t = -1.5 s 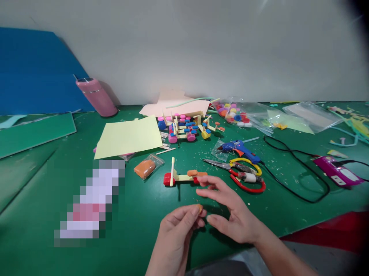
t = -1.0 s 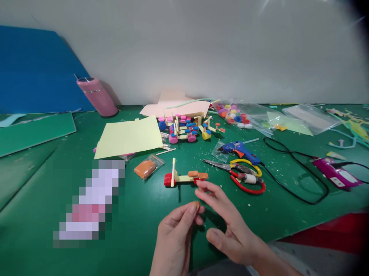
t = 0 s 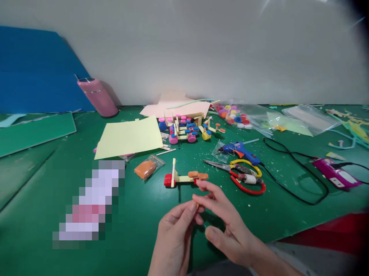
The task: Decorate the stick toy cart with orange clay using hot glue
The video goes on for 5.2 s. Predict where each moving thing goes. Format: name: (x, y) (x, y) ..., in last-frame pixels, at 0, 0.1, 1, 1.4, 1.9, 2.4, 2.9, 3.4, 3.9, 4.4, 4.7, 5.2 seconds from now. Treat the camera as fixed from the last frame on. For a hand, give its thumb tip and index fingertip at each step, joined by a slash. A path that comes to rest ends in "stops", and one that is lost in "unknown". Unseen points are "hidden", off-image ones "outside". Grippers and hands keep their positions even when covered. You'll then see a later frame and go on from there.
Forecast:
small orange clay piece: (196, 205) (199, 206) (200, 210) (203, 211) (202, 213) (201, 215) (202, 213) (197, 211) (187, 210) (159, 192) (161, 176) (171, 188)
stick toy cart with red wheels: (184, 179) (184, 179) (184, 179) (184, 179) (184, 179) (184, 179) (184, 179) (184, 179) (184, 179) (184, 179) (184, 179) (194, 182)
left hand: (199, 203)/(202, 207) (200, 204)/(204, 208) (205, 211)/(209, 222) (202, 207)/(210, 218) (197, 208)/(204, 213) (197, 210)/(204, 214) (197, 209)/(201, 218) (195, 207)/(198, 218) (188, 207)/(189, 217) (159, 191)/(161, 193) (160, 174)/(164, 174) (172, 186)/(176, 188)
right hand: (208, 230)/(197, 195) (207, 226)/(198, 192) (197, 221)/(194, 207) (202, 219)/(198, 206) (202, 222)/(197, 210) (200, 223)/(195, 209) (199, 220)/(194, 209) (196, 217)/(191, 206) (188, 216)/(182, 206) (214, 183)/(212, 173) (248, 157)/(251, 149) (245, 158)/(244, 154)

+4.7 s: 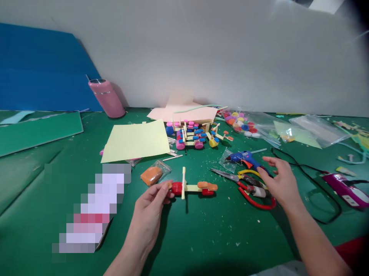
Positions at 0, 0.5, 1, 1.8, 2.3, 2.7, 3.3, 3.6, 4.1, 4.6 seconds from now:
small orange clay piece: (170, 185) (181, 199) (193, 180) (209, 154) (210, 155) (210, 156) (186, 191) (183, 187) (171, 202) (173, 207)
stick toy cart with red wheels: (193, 188) (203, 192) (206, 192) (207, 193) (207, 193) (207, 193) (207, 193) (207, 194) (194, 201) (196, 195)
blue hot glue gun: (247, 159) (248, 158) (256, 156) (241, 149) (279, 141) (293, 145) (266, 176) (269, 181) (276, 192) (274, 199)
small clear plastic bag: (227, 159) (227, 159) (236, 154) (219, 154) stops
left hand: (170, 183)/(173, 182) (182, 197)/(185, 199) (198, 210)/(202, 217) (211, 152)/(211, 155) (215, 151)/(214, 148) (214, 156)/(212, 157) (195, 213)/(190, 189) (192, 208)/(187, 185) (183, 221)/(173, 198) (186, 222)/(178, 204)
right hand: (258, 168)/(262, 159) (254, 168)/(252, 164) (258, 167)/(256, 165) (243, 162)/(240, 157) (277, 153)/(274, 150) (285, 160)/(284, 156) (261, 192)/(258, 188) (264, 197)/(259, 191) (270, 205)/(264, 198) (271, 216)/(265, 207)

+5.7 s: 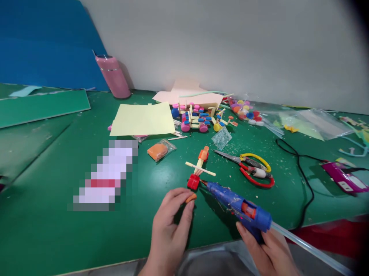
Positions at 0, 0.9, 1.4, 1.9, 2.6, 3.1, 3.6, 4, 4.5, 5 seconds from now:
small orange clay piece: (191, 198) (202, 198) (202, 198) (202, 198) (202, 198) (202, 198) (202, 199) (193, 201) (184, 189) (178, 179)
blue hot glue gun: (242, 209) (233, 205) (234, 205) (232, 205) (232, 205) (240, 207) (273, 163) (260, 142) (259, 146) (259, 146)
left hand: (192, 205)/(197, 198) (201, 207)/(205, 197) (201, 206)/(204, 197) (201, 206)/(204, 196) (201, 207)/(205, 198) (200, 206)/(205, 197) (201, 207)/(205, 199) (194, 209)/(197, 199) (188, 192)/(188, 187) (183, 185)/(184, 177)
right hand: (252, 237)/(239, 208) (231, 224)/(232, 204) (231, 223)/(231, 204) (230, 221)/(230, 202) (230, 221)/(229, 202) (236, 226)/(235, 210) (266, 176)/(266, 176) (265, 147)/(264, 148) (216, 163)/(209, 137) (214, 168)/(206, 145)

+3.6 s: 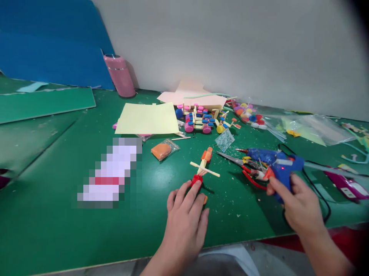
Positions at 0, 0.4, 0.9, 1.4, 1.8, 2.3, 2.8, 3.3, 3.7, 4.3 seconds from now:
small orange clay piece: (205, 199) (196, 201) (188, 189) (183, 178) (196, 188) (210, 208) (214, 205) (207, 207) (206, 206) (203, 207)
stick toy cart with red wheels: (202, 167) (203, 167) (203, 167) (207, 171) stops
blue hot glue gun: (277, 166) (264, 145) (262, 150) stops
left hand: (204, 207)/(209, 200) (198, 210)/(201, 199) (193, 192)/(193, 187) (188, 185)/(188, 177) (185, 187)/(195, 189) (196, 200)/(215, 210) (206, 211)/(213, 209) (203, 204)/(207, 218) (203, 202)/(208, 216) (201, 202)/(203, 217)
right hand: (269, 179)/(270, 179) (268, 150)/(267, 152) (219, 164)/(214, 138) (218, 169)/(210, 146) (228, 184)/(225, 164) (206, 217)/(200, 208) (207, 217)/(203, 205) (204, 214)/(197, 201) (202, 215)/(197, 203) (200, 220)/(194, 203)

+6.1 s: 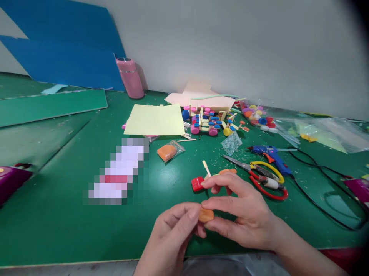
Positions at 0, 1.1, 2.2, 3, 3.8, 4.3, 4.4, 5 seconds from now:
small orange clay piece: (206, 215) (201, 180) stops
left hand: (202, 209)/(208, 219) (202, 177)/(204, 182) (198, 176)/(203, 181) (199, 180)/(199, 174) (200, 184)/(206, 181) (201, 184)/(206, 181) stops
right hand: (208, 223)/(201, 212) (210, 185)/(207, 177) (208, 180)/(206, 179) (208, 180)/(207, 179) unknown

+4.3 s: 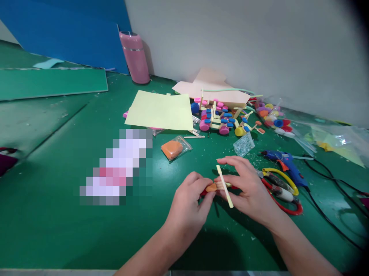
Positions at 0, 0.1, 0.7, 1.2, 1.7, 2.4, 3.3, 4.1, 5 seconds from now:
left hand: (212, 191)/(217, 188) (212, 191)/(218, 189) (213, 190)/(219, 189) (214, 191)/(220, 189) (206, 195)/(209, 184) (206, 196)/(207, 182) (211, 200)/(210, 181) (210, 203)/(211, 183) (207, 190)/(215, 184)

